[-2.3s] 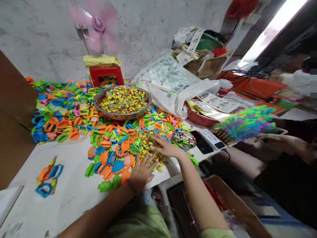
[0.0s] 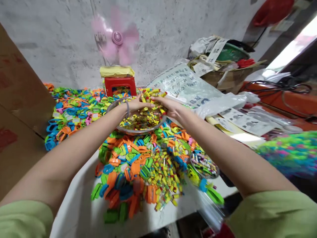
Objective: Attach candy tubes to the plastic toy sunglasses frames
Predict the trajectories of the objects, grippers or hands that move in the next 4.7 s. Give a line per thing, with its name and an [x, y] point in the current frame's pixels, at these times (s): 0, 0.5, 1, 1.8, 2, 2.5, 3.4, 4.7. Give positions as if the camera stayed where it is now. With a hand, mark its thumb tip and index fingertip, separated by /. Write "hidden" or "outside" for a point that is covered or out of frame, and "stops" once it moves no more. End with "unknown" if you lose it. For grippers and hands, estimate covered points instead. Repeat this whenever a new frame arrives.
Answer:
handful of yellow candy tubes: [150, 99] [170, 137] [163, 153] [161, 168] stops
left hand: [157, 107]/[152, 98] [174, 149]/[168, 130] [161, 167]/[158, 141] outside/[195, 234] outside/[191, 220] outside/[186, 230] outside [123, 212]/[119, 211]
right hand: [149, 98]/[149, 100] [167, 136]/[169, 136] [163, 160]/[164, 148] [171, 162]/[170, 153] [188, 171]/[186, 158] [187, 192]/[184, 183] [184, 197]/[181, 188] [165, 220]/[162, 211]

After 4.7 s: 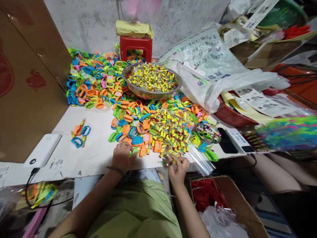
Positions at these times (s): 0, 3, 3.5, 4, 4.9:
green toy sunglasses frame: [133, 152] [151, 165] [152, 164] [149, 165] [130, 157]
yellow-labelled candy tube: [171, 162] hidden hidden [173, 177] [165, 145]
left hand: [136, 151]/[132, 151] [154, 168]/[154, 159] [155, 167]/[154, 158] [151, 166]/[153, 157] [136, 162]/[135, 154]

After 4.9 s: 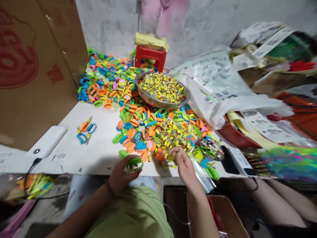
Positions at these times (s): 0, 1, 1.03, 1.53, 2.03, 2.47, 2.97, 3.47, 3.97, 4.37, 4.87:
green toy sunglasses frame: [134, 163] [126, 169] [126, 169] [124, 169] [127, 168] [126, 170] [127, 168] [125, 170] [89, 142] stops
green toy sunglasses frame: [123, 154] [123, 154] [123, 154] [123, 154] [123, 154] [123, 154] [123, 154] [123, 154] [123, 154] [122, 156] [124, 165]
yellow-labelled candy tube: [171, 157] [141, 170] [140, 170] [134, 170] [136, 178] [139, 175] [136, 171] [111, 148] [92, 131] [91, 134] [91, 134]
yellow-labelled candy tube: hidden hidden hidden hidden hidden hidden hidden hidden hidden [160, 166] [139, 172]
left hand: [139, 170]/[139, 161] [129, 172]/[129, 172] [129, 173]/[130, 173] [128, 174]/[128, 175] [129, 171]/[126, 175] [130, 175]/[128, 178] [130, 174]/[129, 176] [128, 170]/[129, 168] [98, 141]/[93, 136] [125, 157]/[124, 156] [129, 172]/[127, 160]
right hand: [177, 153]/[168, 155] [139, 171]/[136, 169] [139, 171]/[136, 169] [136, 173]/[134, 172] [134, 180]/[134, 181] [137, 175]/[134, 169] [139, 175]/[134, 170] [137, 174]/[133, 172] [156, 166]/[151, 161] [160, 170]/[158, 165] [147, 169]/[148, 168]

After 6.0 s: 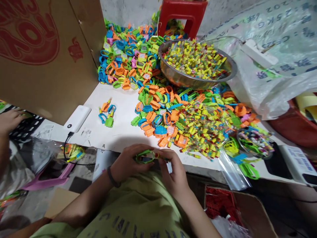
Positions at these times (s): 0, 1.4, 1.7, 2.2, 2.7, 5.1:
green toy sunglasses frame: [145, 157] [147, 159] [149, 165] [114, 121] [103, 105] [104, 108]
yellow-labelled candy tube: [157, 155] [159, 162] [159, 171] [125, 119] [108, 101] [109, 102]
yellow-labelled candy tube: hidden hidden hidden [197, 158] [189, 155] hidden
left hand: [152, 162]/[154, 149] [154, 167]/[157, 155] [156, 173]/[158, 169] [121, 124]/[118, 114] [108, 109]/[101, 98] unknown
right hand: [162, 158]/[158, 155] [159, 167]/[156, 160] [154, 175]/[157, 176] [195, 160]/[193, 156] [188, 154]/[190, 158] [152, 169]/[147, 167]

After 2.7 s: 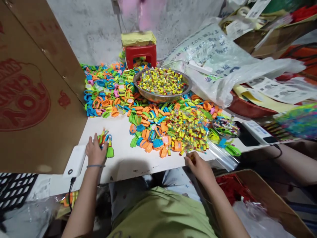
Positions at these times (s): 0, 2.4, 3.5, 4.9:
orange toy sunglasses frame: hidden hidden [159, 164] [157, 186]
yellow-labelled candy tube: [187, 157] hidden hidden [166, 186]
right hand: [186, 156]/[189, 159] [163, 183]/[158, 182] [158, 180]/[154, 176] [165, 186]/[167, 188]

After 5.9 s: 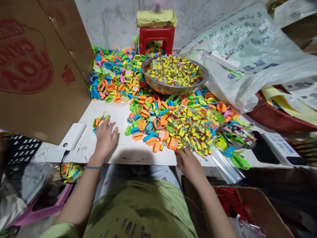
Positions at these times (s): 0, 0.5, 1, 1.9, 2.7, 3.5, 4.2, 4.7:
orange toy sunglasses frame: [124, 143] [112, 126] stops
green toy sunglasses frame: [128, 131] [124, 133] [139, 154] [141, 160] [144, 165] [95, 131] stops
orange toy sunglasses frame: hidden [137, 136] [137, 136] [137, 136] [137, 136] [137, 136] [138, 144] [151, 158]
yellow-labelled candy tube: [130, 143] [113, 119] stops
yellow-labelled candy tube: [179, 149] [168, 154] [156, 159] [152, 161] [155, 166] [97, 124] stops
yellow-labelled candy tube: hidden hidden hidden hidden hidden [181, 147] [179, 141] [179, 141]
left hand: [117, 128]/[115, 122] [129, 137]/[124, 130] [146, 161]/[137, 149] [151, 168]/[146, 155] [154, 170]/[152, 162] [133, 135]/[134, 132] [140, 146]/[136, 145] [156, 161]/[155, 154]
right hand: [181, 156]/[174, 151] [170, 157]/[168, 153] [154, 160]/[152, 157] [153, 166]/[151, 165] [155, 170]/[156, 175] [179, 147]/[180, 145] [177, 142]/[176, 143] [176, 139]/[175, 139]

